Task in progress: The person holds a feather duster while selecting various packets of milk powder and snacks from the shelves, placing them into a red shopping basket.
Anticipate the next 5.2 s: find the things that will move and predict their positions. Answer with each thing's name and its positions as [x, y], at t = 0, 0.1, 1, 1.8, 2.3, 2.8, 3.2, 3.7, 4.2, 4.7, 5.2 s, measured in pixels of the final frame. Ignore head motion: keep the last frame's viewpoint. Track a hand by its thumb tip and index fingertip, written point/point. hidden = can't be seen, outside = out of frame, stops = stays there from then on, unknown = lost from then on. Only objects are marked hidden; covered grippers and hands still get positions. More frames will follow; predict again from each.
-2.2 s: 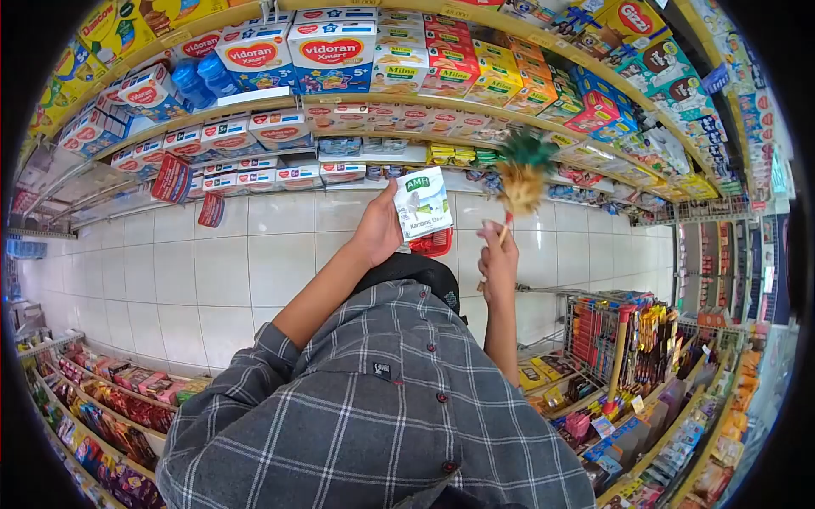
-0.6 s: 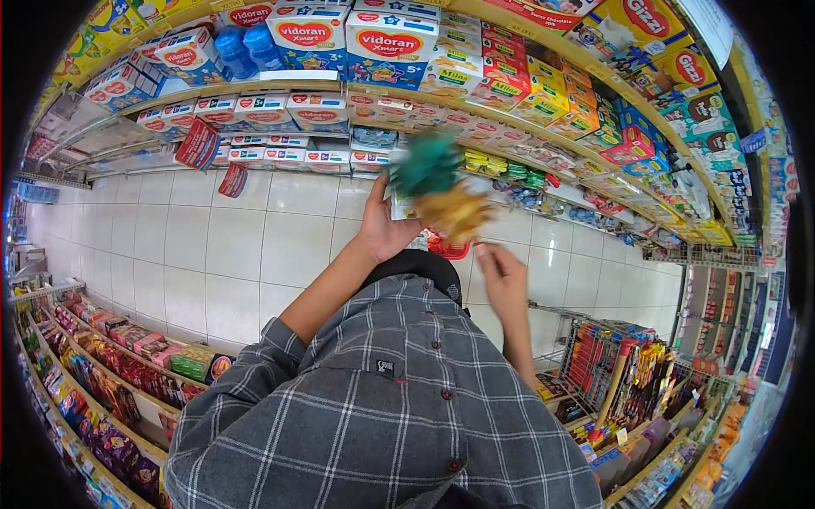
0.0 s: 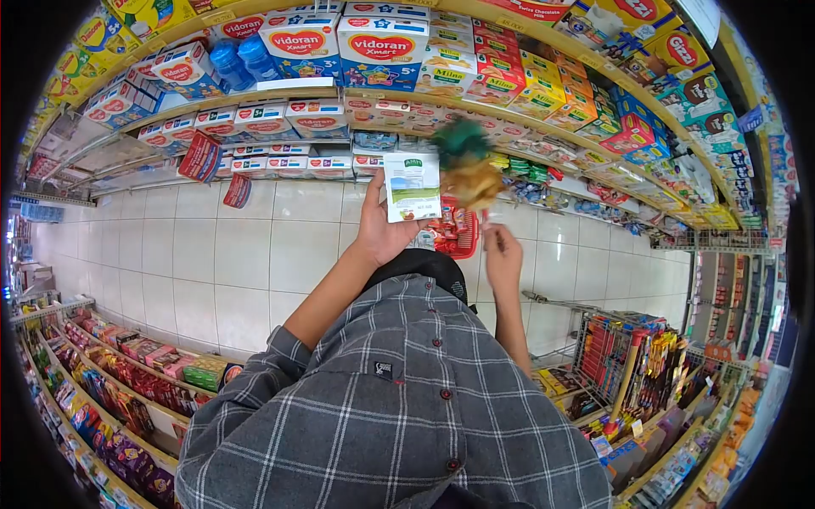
green and tan feather duster: [470, 172] [519, 162] [474, 166] [432, 195] [455, 265] [421, 292] [418, 296] stops
white AMH milk powder sachet: [413, 186] [414, 189] [420, 189] [401, 206] [424, 215] [421, 195] [425, 141] [420, 141] [424, 142] stops
left hand: [381, 170]/[426, 169] [383, 170]/[431, 170] [415, 213]/[428, 184] [411, 226]/[415, 181] [400, 196]/[430, 205] [425, 190]/[424, 186] [429, 145]/[426, 140] [423, 147]/[422, 142] [434, 149]/[427, 139] [440, 148]/[433, 141] [430, 150]/[428, 139]
right hand: [485, 227]/[481, 231] [500, 216]/[494, 216] [499, 232]/[494, 229] [486, 240]/[484, 238] [451, 288]/[458, 293] [417, 321]/[436, 317] [428, 318]/[436, 318] stops

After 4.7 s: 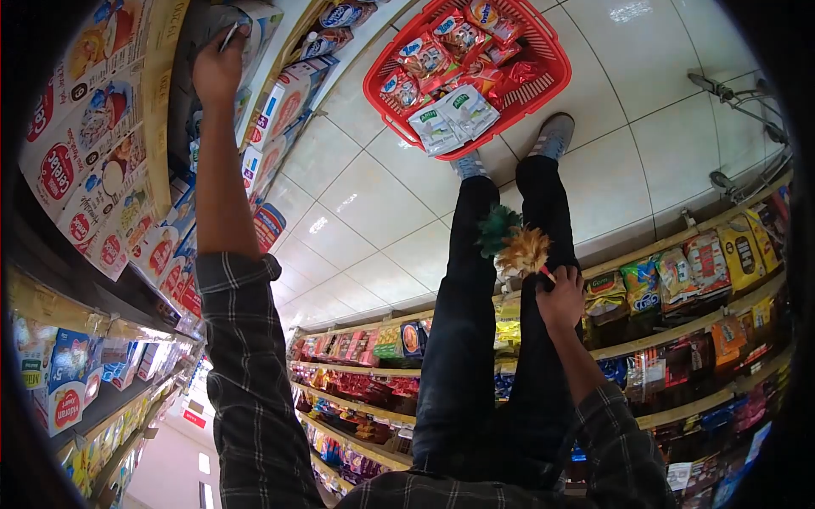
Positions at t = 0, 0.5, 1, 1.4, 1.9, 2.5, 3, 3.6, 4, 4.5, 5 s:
green and tan feather duster: [516, 244] [518, 244] [520, 244] [526, 245] [531, 245] [585, 200] hidden outside hidden outside outside
white AMH milk powder sachet: [229, 34] [223, 41] [223, 51] [223, 51] [223, 51] hidden hidden hidden hidden hidden hidden
white AMH milk powder sachet: [469, 112] [469, 112] [469, 112] [473, 109] [465, 111] [374, 259] outside outside outside outside [216, 491]
left hand: [243, 28]/[232, 30] [239, 53]/[223, 45] [281, 78]/[245, 87] [481, 110]/[451, 117] [466, 114]/[446, 120] [351, 259]/[359, 238] outside outside outside outside [201, 476]/[198, 483]
right hand: [543, 285]/[558, 275] [547, 284]/[560, 275] [549, 285]/[562, 274] [555, 283]/[566, 275] [560, 283]/[571, 274] [597, 252]/[601, 255] unknown

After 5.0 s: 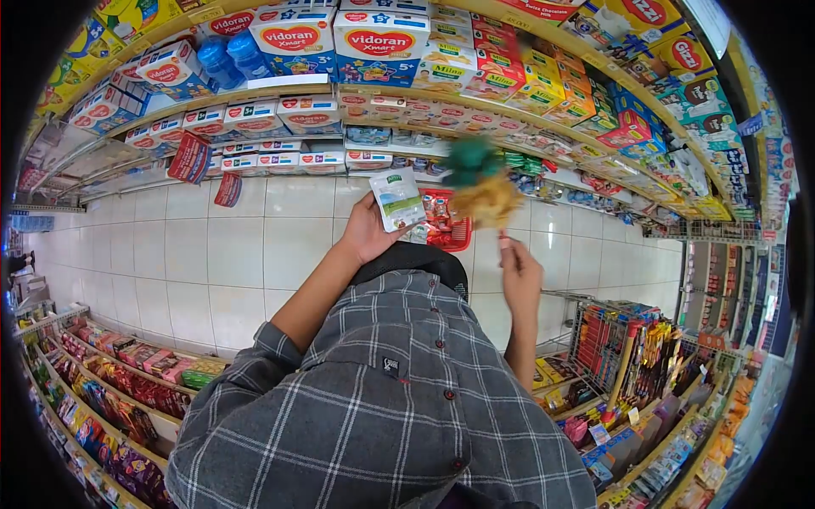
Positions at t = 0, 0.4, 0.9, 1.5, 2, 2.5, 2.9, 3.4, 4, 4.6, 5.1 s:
green and tan feather duster: [483, 188] [486, 186] [421, 278] [408, 289] [410, 296] stops
white AMH milk powder sachet: [397, 200] [390, 202] [393, 163] [411, 134] [402, 128] [404, 127] [408, 128] [403, 133] [418, 141] [417, 134] [416, 129]
left hand: [379, 186]/[408, 185] [374, 189]/[396, 183] [385, 174]/[383, 167] [403, 134]/[400, 127] [396, 126]/[391, 118] [397, 131]/[392, 127] [404, 133]/[394, 121] [403, 134]/[397, 122] [414, 148]/[410, 135] [414, 150]/[404, 140] [411, 150]/[402, 140]
right hand: [504, 245]/[501, 243] [497, 230]/[495, 231] [426, 300]/[437, 303] [404, 312]/[415, 312] [407, 317]/[416, 317] stops

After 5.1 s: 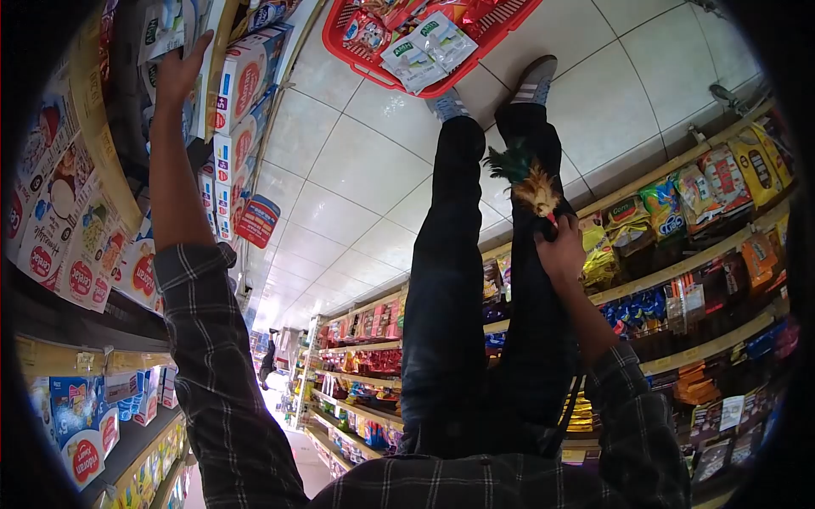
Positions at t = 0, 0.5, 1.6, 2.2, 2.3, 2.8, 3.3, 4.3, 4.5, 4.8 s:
green and tan feather duster: [528, 185] [537, 184] hidden hidden outside hidden hidden hidden outside hidden
white AMH milk powder sachet: [162, 31] [163, 65] hidden hidden hidden hidden hidden hidden hidden hidden
white AMH milk powder sachet: [413, 65] [413, 65] outside outside hidden outside outside outside outside outside
left hand: [206, 35]/[193, 43] [389, 52]/[383, 50] outside unknown

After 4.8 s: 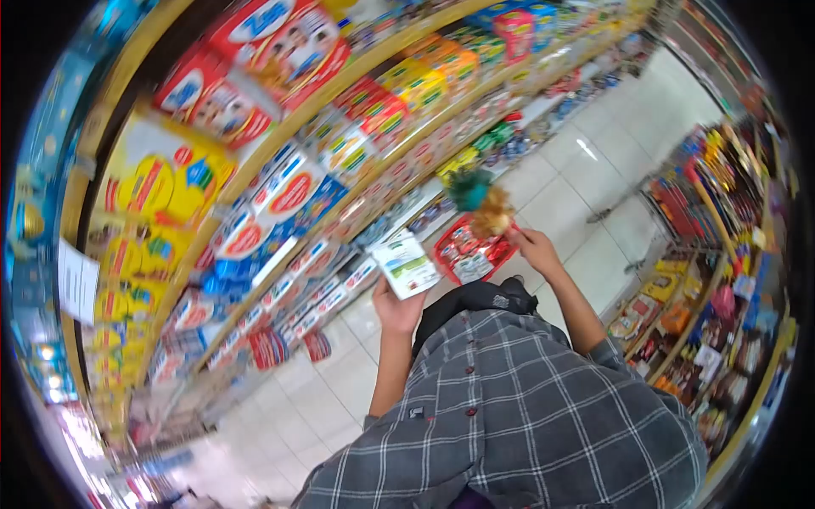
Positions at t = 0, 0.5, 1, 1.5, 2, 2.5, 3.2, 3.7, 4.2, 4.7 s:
green and tan feather duster: [484, 206] [501, 291] [503, 312] [512, 314] [514, 314] [515, 313] [516, 315] [520, 316] [521, 309] [523, 254]
white AMH milk powder sachet: [405, 265] [417, 258] [391, 213] [392, 209] [395, 206] [391, 204] [400, 199] [393, 208] [393, 208] hidden
left hand: [383, 271]/[401, 248] [408, 271]/[403, 265] [388, 215]/[381, 211] [386, 212]/[383, 210] [397, 206]/[389, 204] [394, 204]/[384, 203] [412, 211]/[397, 209] [453, 258]/[444, 258] [463, 271]/[462, 273] [446, 272]/[452, 270]
right hand: [514, 233]/[511, 242] [507, 323]/[525, 311] [512, 334]/[521, 329] [517, 335]/[527, 333] [519, 334]/[528, 333] [520, 331]/[529, 331] [522, 332]/[530, 333] [525, 332]/[533, 333] [527, 324]/[534, 326] [535, 274]/[536, 280]

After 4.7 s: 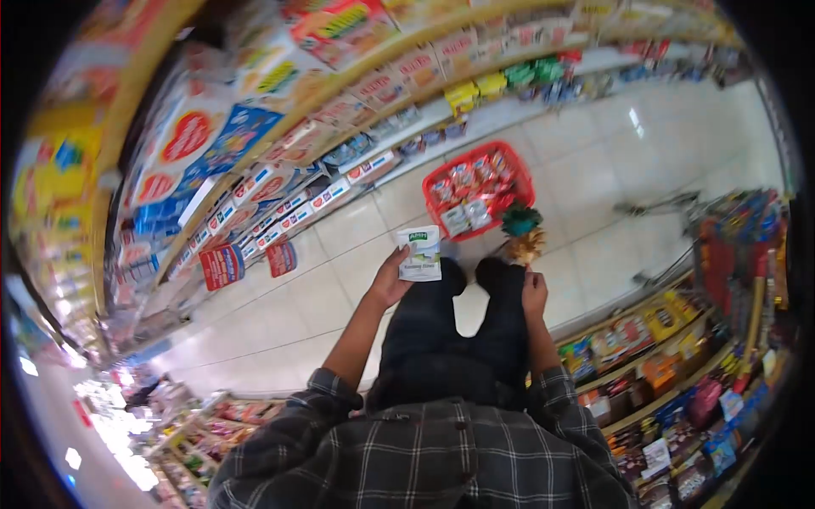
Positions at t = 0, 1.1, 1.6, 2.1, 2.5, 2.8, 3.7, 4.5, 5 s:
green and tan feather duster: [525, 237] [380, 267] [394, 162] [440, 287] [479, 305] [573, 91] hidden [527, 327] [526, 328]
white AMH milk powder sachet: [419, 253] hidden [420, 285] [424, 315] [441, 342] [445, 334] [359, 211] [370, 134] [371, 124]
left hand: [407, 244]/[419, 240] [311, 260]/[339, 238] [366, 276]/[386, 237] [363, 286]/[397, 238] [373, 318]/[398, 261] [390, 332]/[410, 269] [357, 217]/[355, 210] [364, 135]/[362, 134] [364, 128]/[360, 127]
right hand: [529, 270]/[528, 275] [443, 325]/[448, 316] [432, 275]/[444, 275] [555, 314]/[550, 301] [616, 290]/[602, 278] [644, 166]/[626, 140] [568, 331]/[564, 340] [498, 312]/[510, 308] [500, 309]/[513, 305]

